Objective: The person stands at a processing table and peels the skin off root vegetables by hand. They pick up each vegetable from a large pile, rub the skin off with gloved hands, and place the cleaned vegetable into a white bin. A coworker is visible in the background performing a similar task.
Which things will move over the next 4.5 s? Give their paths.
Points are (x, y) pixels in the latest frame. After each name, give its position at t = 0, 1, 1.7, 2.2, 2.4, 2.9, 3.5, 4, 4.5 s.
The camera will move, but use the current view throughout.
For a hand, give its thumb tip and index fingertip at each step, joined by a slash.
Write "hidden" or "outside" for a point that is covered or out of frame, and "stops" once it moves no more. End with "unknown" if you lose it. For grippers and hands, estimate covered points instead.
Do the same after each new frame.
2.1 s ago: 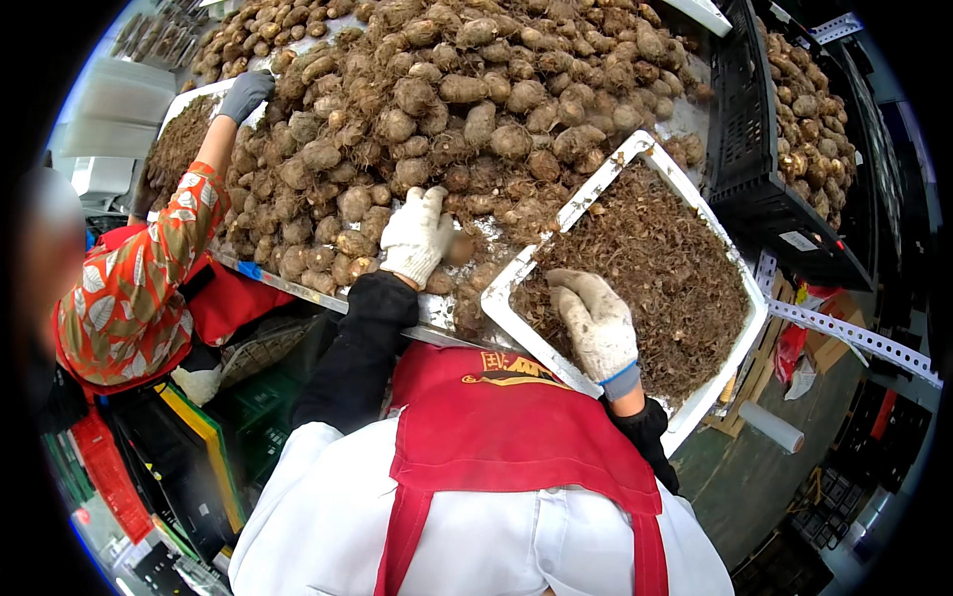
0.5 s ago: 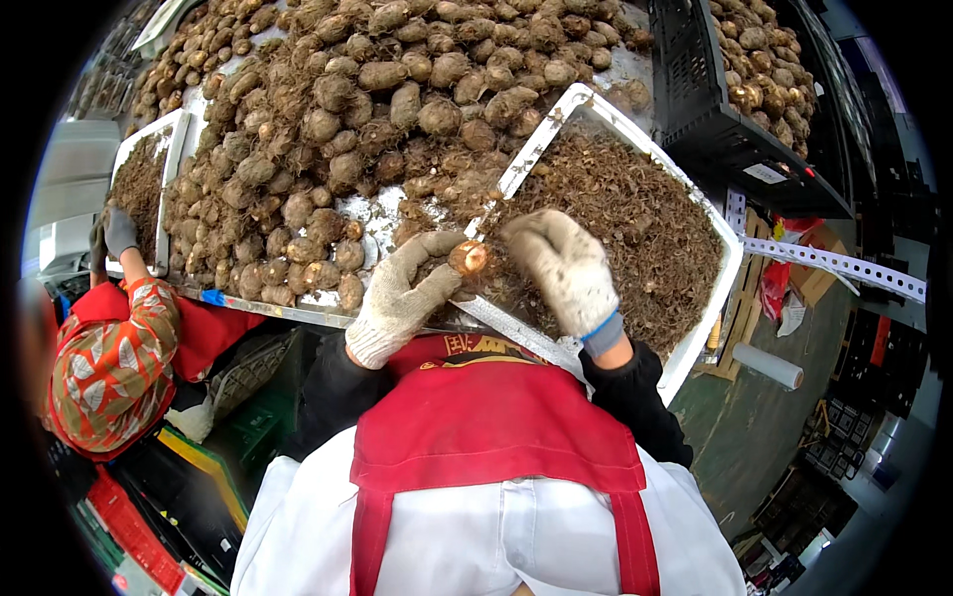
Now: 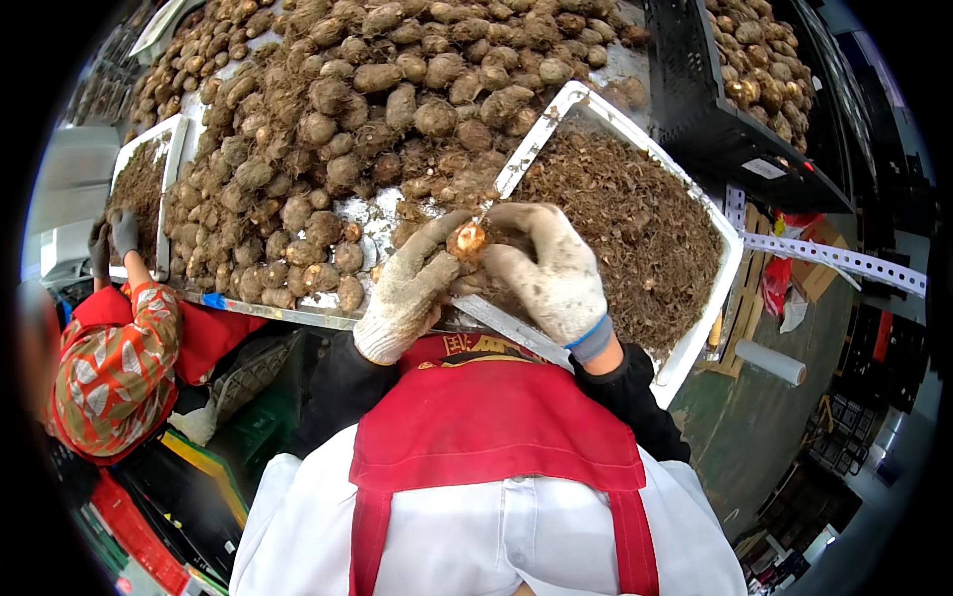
small brown taro roots: (468, 241) (470, 248) (462, 253) (447, 263) (453, 269) (424, 257) (430, 273) (445, 279) (452, 275)
left hand: (453, 254)/(461, 224) (442, 228)/(473, 220) (438, 228)/(467, 240) (424, 234)/(456, 251) (424, 239)/(456, 253) (397, 223)/(438, 248) (400, 242)/(441, 238) (442, 273)/(449, 259) (419, 273)/(447, 255)
right hand: (498, 248)/(497, 231) (526, 227)/(521, 224) (488, 248)/(481, 228) (462, 263)/(462, 238) (464, 248)/(461, 238) (511, 246)/(502, 230) (434, 296)/(430, 244) (453, 298)/(445, 258) (452, 296)/(448, 251)

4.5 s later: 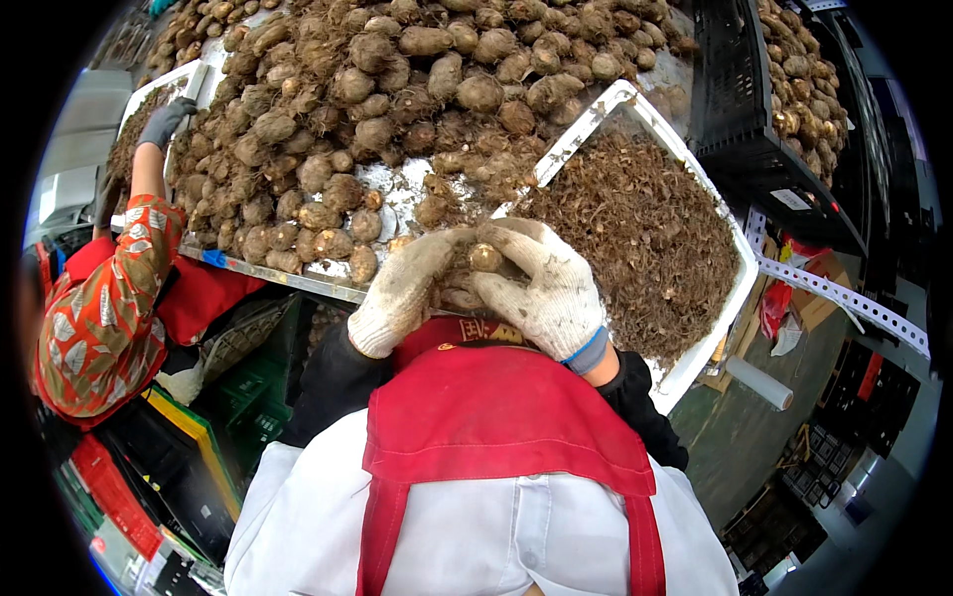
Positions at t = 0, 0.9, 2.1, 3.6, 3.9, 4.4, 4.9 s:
large elongated hairy taro: hidden hidden (479, 232) (473, 244) (478, 229) (509, 193) (512, 176)
left hand: (447, 253)/(477, 238) (233, 69)/(272, 52) (465, 252)/(453, 196) (462, 244)/(486, 217) (425, 211)/(496, 211) (459, 169)/(516, 187) (482, 155)/(515, 150)
right hand: (482, 282)/(484, 235) (568, 226)/(573, 190) (487, 269)/(491, 207) (529, 228)/(532, 200) (548, 250)/(559, 189) (541, 248)/(542, 229) (547, 256)/(548, 246)

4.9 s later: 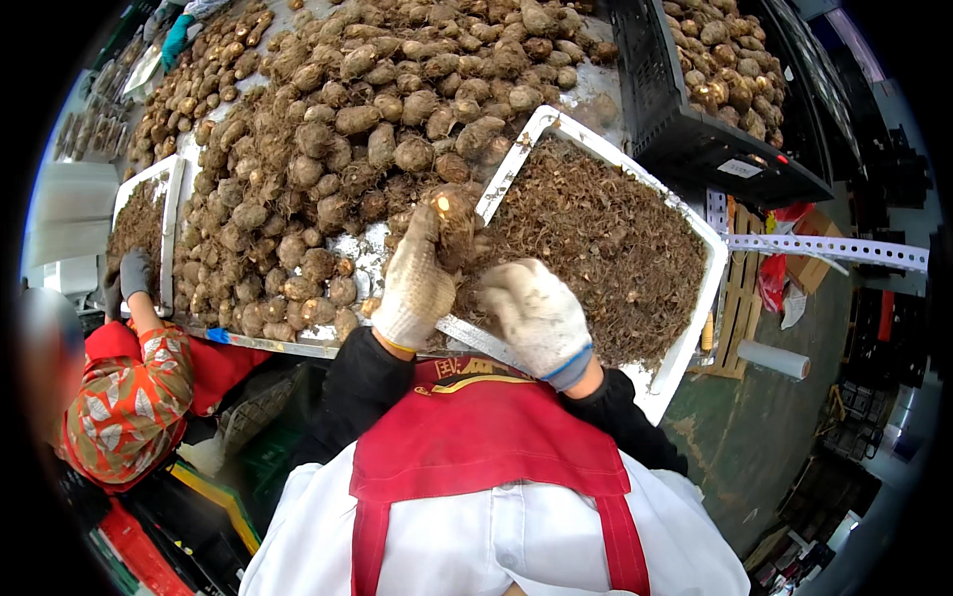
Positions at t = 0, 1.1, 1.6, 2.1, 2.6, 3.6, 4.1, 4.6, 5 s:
large elongated hairy taro: (451, 223) (461, 262) (463, 259) (455, 259) (439, 281) hidden hidden hidden hidden
round taro with orange tip: hidden hidden hidden hidden hidden hidden (391, 261) (427, 279) (465, 272)
left hand: (420, 211)/(450, 199) (420, 251)/(452, 237) (444, 267)/(456, 239) (442, 269)/(443, 233) (457, 302)/(433, 236) (299, 232)/(322, 201) (396, 268)/(378, 243) (440, 302)/(423, 275) (464, 297)/(463, 252)
right hand: (492, 288)/(493, 279) (492, 269)/(488, 235) (490, 268)/(485, 231) (503, 266)/(494, 247) (466, 264)/(461, 255) (549, 263)/(546, 267) (531, 281)/(524, 275) (439, 268)/(433, 256) (561, 265)/(569, 242)

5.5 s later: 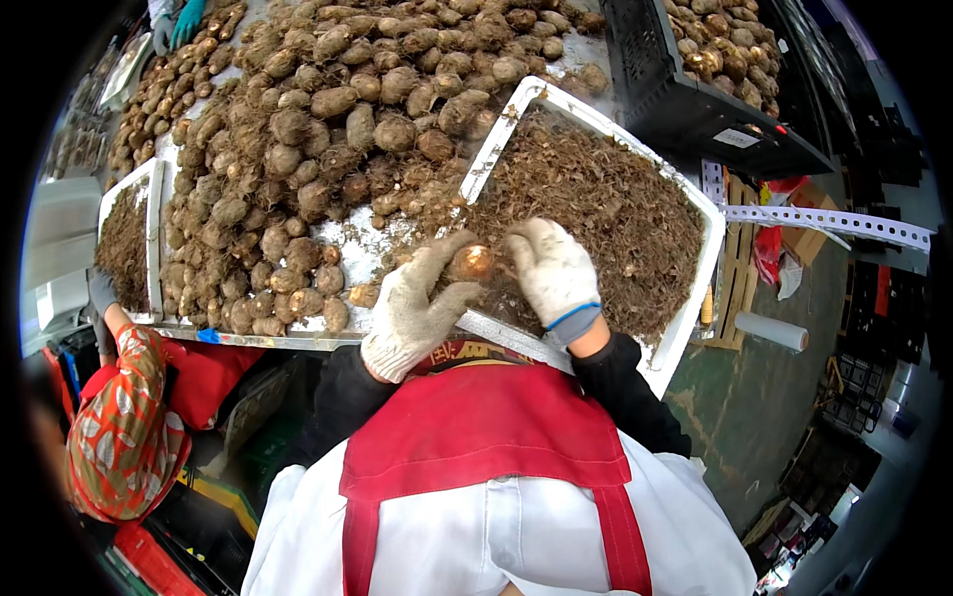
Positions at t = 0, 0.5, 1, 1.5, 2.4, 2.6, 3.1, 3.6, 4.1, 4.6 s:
round taro with orange tip: (472, 264) (464, 242) (445, 224) (465, 256) hidden hidden hidden hidden hidden hidden
small oval taro: hidden hidden hidden hidden (406, 268) (406, 268) (393, 263) (498, 270) (491, 269) (490, 283)
left hand: (476, 289)/(467, 237) (469, 268)/(459, 224) (453, 248)/(447, 207) (437, 234)/(465, 238) (200, 161)/(225, 148) (342, 223)/(347, 203) (403, 277)/(398, 242) (495, 279)/(489, 245) (484, 272)/(501, 233) (457, 263)/(485, 251)
right hand: (513, 243)/(513, 243) (493, 293)/(485, 277) (498, 289)/(488, 281) (483, 272)/(481, 240) (556, 245)/(551, 241) (554, 253)/(548, 243) (486, 273)/(487, 232) (561, 248)/(560, 242) (531, 278)/(536, 246) (490, 299)/(488, 252)

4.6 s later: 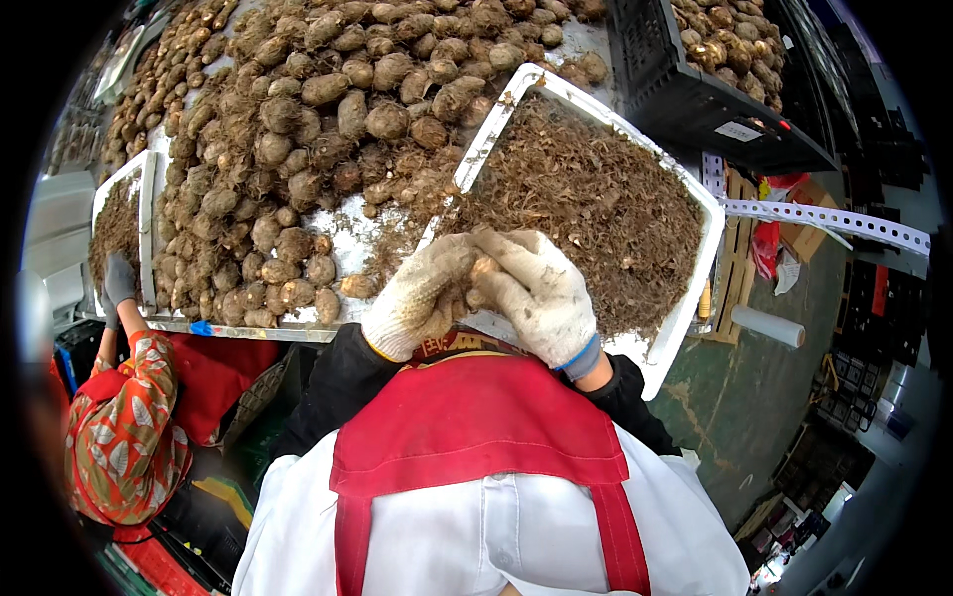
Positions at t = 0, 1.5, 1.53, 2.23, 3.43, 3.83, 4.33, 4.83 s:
round brown taro: hidden (380, 268) (383, 269) (470, 262) (461, 265) (466, 270) (445, 267) hidden
small orange-tan taro: (357, 286) hidden hidden hidden hidden hidden (485, 267) (480, 273)
left hand: (449, 254)/(478, 241) (383, 283)/(375, 249) (391, 284)/(383, 245) (477, 285)/(467, 233) (469, 268)/(462, 239) (467, 275)/(463, 241) (483, 277)/(481, 244) (457, 275)/(468, 262)
right hand: (483, 292)/(481, 243) (493, 275)/(485, 258) (480, 283)/(472, 265) (523, 260)/(513, 259) (487, 283)/(482, 238) (480, 292)/(468, 235) (490, 293)/(481, 231) (480, 305)/(479, 245)

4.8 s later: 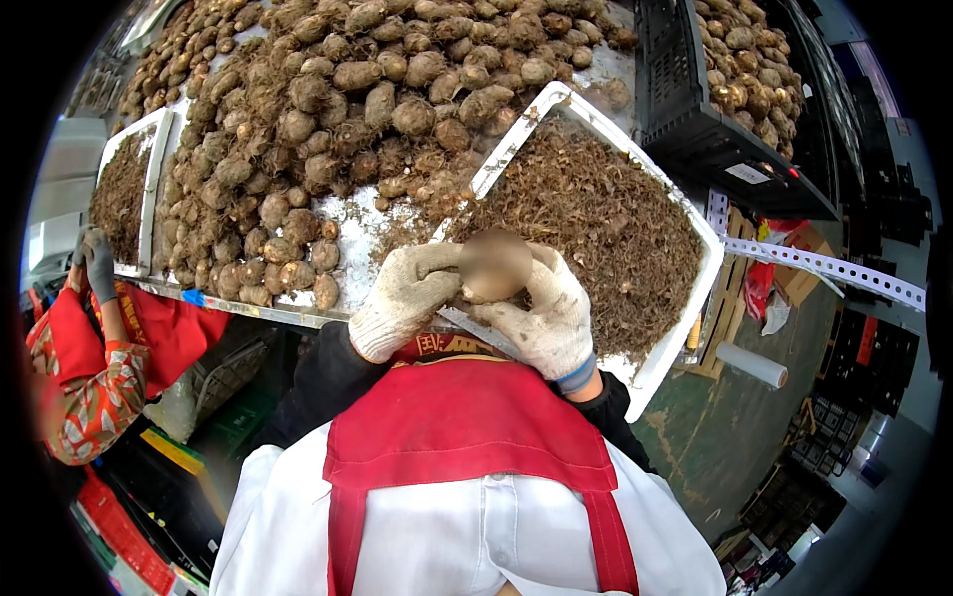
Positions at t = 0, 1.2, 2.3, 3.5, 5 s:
left hand: (464, 278)/(475, 267) (456, 283)/(460, 262) (456, 253)/(466, 245) (450, 241)/(496, 253) (445, 193)/(457, 179)
right hand: (484, 311)/(492, 252) (477, 297)/(487, 247) (490, 300)/(499, 240) (481, 293)/(481, 243) (518, 284)/(516, 275)

